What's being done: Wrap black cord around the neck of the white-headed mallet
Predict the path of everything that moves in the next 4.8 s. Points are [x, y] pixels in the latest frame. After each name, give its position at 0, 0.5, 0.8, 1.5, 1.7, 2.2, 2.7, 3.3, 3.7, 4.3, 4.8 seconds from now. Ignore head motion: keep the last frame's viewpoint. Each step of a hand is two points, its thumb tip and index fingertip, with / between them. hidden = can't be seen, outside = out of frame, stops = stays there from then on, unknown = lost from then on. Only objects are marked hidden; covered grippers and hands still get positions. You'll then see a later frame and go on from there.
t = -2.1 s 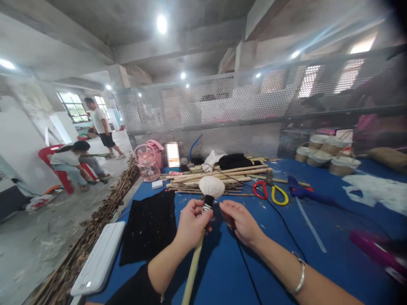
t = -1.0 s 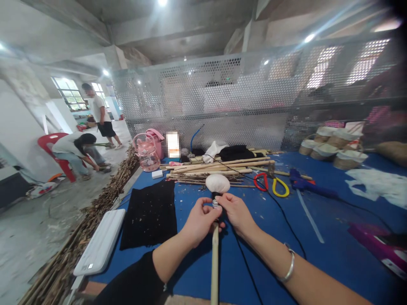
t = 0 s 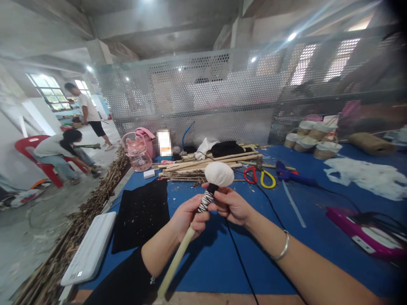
left hand: [205, 197]/[207, 199] [212, 205]/[205, 199] [206, 198]/[203, 197] [200, 196]/[188, 178] [203, 198]/[187, 178] [210, 205]/[203, 208] [205, 198]/[211, 203] [203, 192]/[197, 189] [204, 193]/[198, 190] [207, 197]/[204, 197] [208, 199]/[204, 198]
right hand: [213, 192]/[210, 193] [202, 194]/[204, 202] [204, 192]/[211, 200] [204, 193]/[211, 199] [204, 193]/[211, 200] [204, 194]/[208, 200] [210, 194]/[210, 197] [208, 191]/[220, 203] [210, 191]/[222, 204] [208, 193]/[219, 203] [206, 193]/[212, 206]

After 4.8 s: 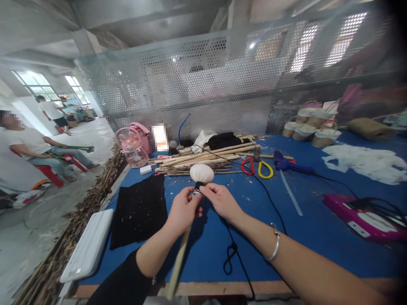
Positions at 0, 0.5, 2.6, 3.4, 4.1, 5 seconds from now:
white-headed wooden mallet: [191, 213] [190, 211] [166, 203] [172, 201] [173, 203] [189, 215]
long black cord: [232, 241] [232, 241] [188, 231] [199, 213] [223, 128] [207, 240]
left hand: [204, 193]/[201, 191] [198, 186]/[199, 192] [169, 175]/[173, 179] [174, 176]/[179, 180] [178, 178]/[182, 181] [203, 192]/[205, 192]
right hand: [202, 187]/[208, 199] [202, 188]/[201, 198] [275, 230]/[271, 218] [214, 157]/[213, 156] [202, 79]/[203, 76] [204, 185]/[196, 197]

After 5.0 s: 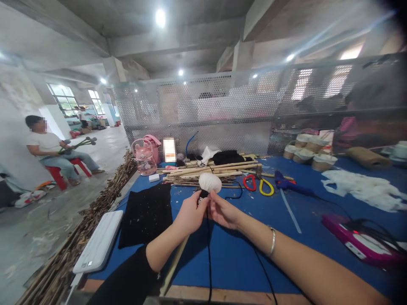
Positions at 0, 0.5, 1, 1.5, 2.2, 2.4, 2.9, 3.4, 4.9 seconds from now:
white-headed wooden mallet: [195, 219] [195, 218] [196, 213] [201, 209] [202, 211] [201, 211] [201, 212] [203, 214] [202, 211]
long black cord: [209, 247] [206, 247] [224, 249] [223, 244] [228, 247] [228, 248] [228, 249] [228, 249] [231, 252]
right hand: [210, 193]/[202, 204] [209, 198]/[208, 195] [214, 200]/[214, 201] [210, 192]/[215, 200] [218, 194]/[215, 196] [216, 195]/[213, 199] [215, 196]/[211, 199] [217, 198]/[211, 193] [215, 196]/[213, 197]

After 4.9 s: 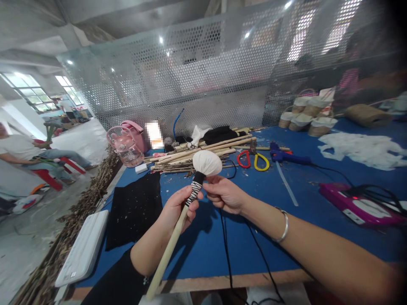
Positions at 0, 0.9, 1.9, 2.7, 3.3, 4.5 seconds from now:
white-headed wooden mallet: [188, 203] [194, 207] [194, 208] [193, 203] [202, 206] [194, 206]
long black cord: [225, 237] [225, 241] [226, 240] [238, 236] [239, 237] [245, 239]
left hand: [194, 187]/[198, 189] [179, 177]/[178, 177] [189, 186]/[191, 185] [202, 190]/[199, 199] [202, 191]/[212, 200] [199, 191]/[202, 194]
right hand: [202, 185]/[201, 185] [201, 188]/[209, 190] [200, 190]/[209, 193] [205, 182]/[207, 186] [208, 184]/[207, 186] [207, 183]/[215, 194]

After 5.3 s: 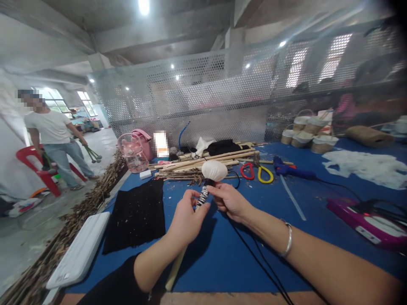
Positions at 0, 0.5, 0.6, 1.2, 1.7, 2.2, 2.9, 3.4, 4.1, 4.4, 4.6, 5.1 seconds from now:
white-headed wooden mallet: [198, 208] [193, 203] [193, 202] [205, 208] [201, 214] [193, 203] [200, 209] [201, 210] [194, 206] [195, 208] [203, 211] [190, 210]
long black cord: [246, 244] [254, 242] [255, 242] [251, 247] [251, 252] [250, 248] [249, 250] [252, 252] [247, 249] stops
left hand: [211, 203]/[202, 199] [205, 193]/[196, 193] [205, 192]/[196, 193] [206, 198]/[214, 204] [213, 205]/[202, 194] [201, 191]/[199, 193] [202, 195]/[213, 201] [217, 198]/[207, 186] [205, 191]/[198, 192] [203, 190]/[208, 196] [205, 192]/[208, 201] [205, 194]/[197, 190]
right hand: [206, 187]/[212, 192] [214, 181]/[226, 192] [213, 182]/[224, 193] [213, 185]/[216, 191] [203, 186]/[209, 194] [210, 185]/[222, 194] [210, 187]/[210, 190] [208, 185]/[213, 192] [207, 186]/[215, 193] [209, 186]/[211, 190] [206, 188]/[213, 196] [206, 187]/[210, 197]

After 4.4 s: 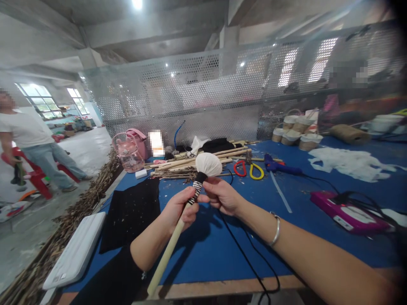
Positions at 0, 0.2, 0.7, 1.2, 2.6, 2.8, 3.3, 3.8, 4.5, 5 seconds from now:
white-headed wooden mallet: [189, 204] [197, 207] [185, 206] [186, 205] [197, 208] [198, 207] [194, 219] [196, 224] [193, 229] [198, 234]
long black cord: [238, 243] [237, 243] [236, 243] [236, 244] [237, 246] [238, 245] [232, 246] [232, 245] [230, 247] [231, 251]
left hand: [197, 188]/[201, 193] [199, 189]/[202, 197] [199, 191]/[192, 188] [196, 188]/[191, 187] [197, 191]/[206, 199] [193, 186]/[194, 188] [205, 182]/[204, 176] [196, 173]/[200, 176] [203, 180]/[205, 181] [198, 183]/[201, 184]
right hand: [202, 184]/[204, 187] [199, 185]/[206, 192] [200, 184]/[204, 193] [199, 185]/[205, 194] [200, 187]/[204, 192] [201, 185]/[209, 190] [193, 197]/[204, 202] [192, 201]/[200, 207] [191, 204]/[200, 208] [191, 209]/[201, 213]

